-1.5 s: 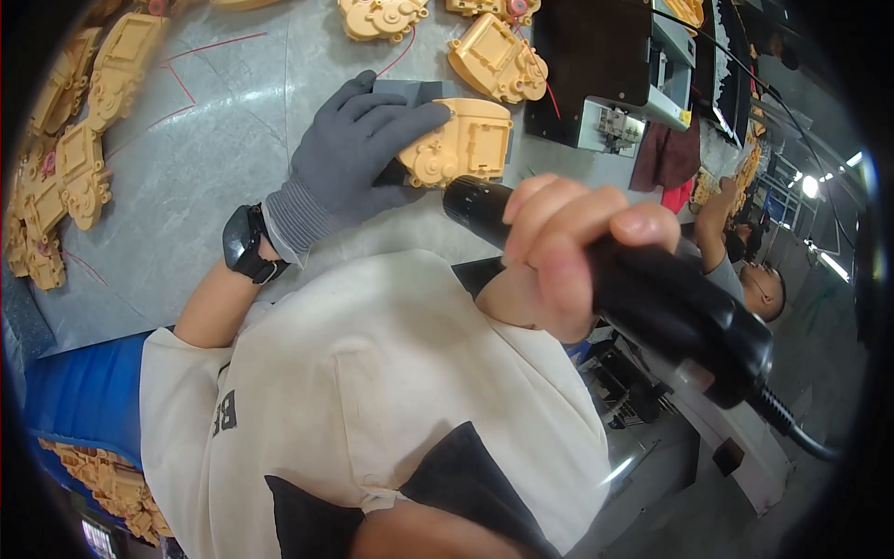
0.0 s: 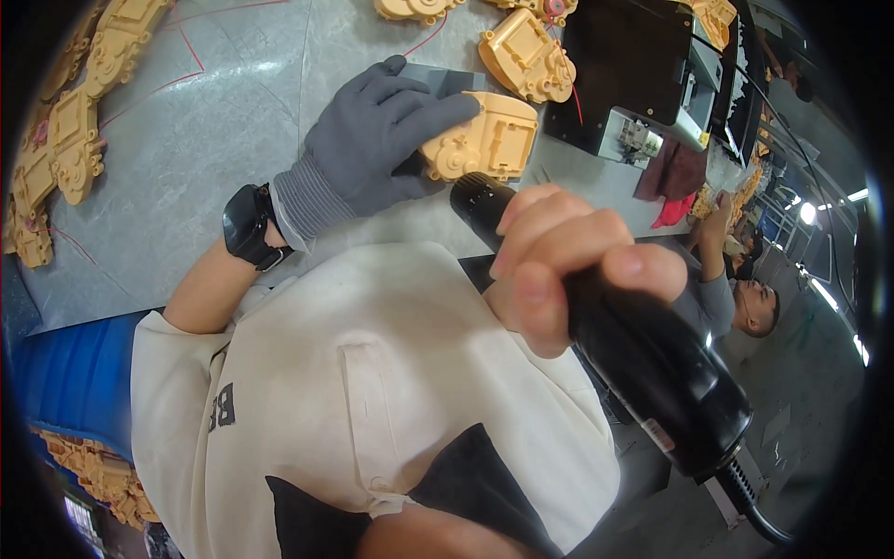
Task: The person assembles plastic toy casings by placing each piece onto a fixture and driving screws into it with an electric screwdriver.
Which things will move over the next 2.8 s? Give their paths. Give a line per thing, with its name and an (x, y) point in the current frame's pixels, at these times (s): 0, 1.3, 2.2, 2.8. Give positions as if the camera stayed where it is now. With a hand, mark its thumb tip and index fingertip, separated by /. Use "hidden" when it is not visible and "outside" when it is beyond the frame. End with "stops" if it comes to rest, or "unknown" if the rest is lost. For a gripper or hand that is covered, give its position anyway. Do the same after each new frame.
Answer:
black electric screwdriver: (615, 321) (628, 294) (714, 227) (730, 227)
left hand: (421, 180)/(469, 100) (422, 172)/(468, 88) (459, 177)/(481, 99) (420, 178)/(451, 102)
right hand: (510, 262)/(619, 261) (524, 249)/(649, 234) (730, 209)/(733, 202) (710, 182)/(741, 180)

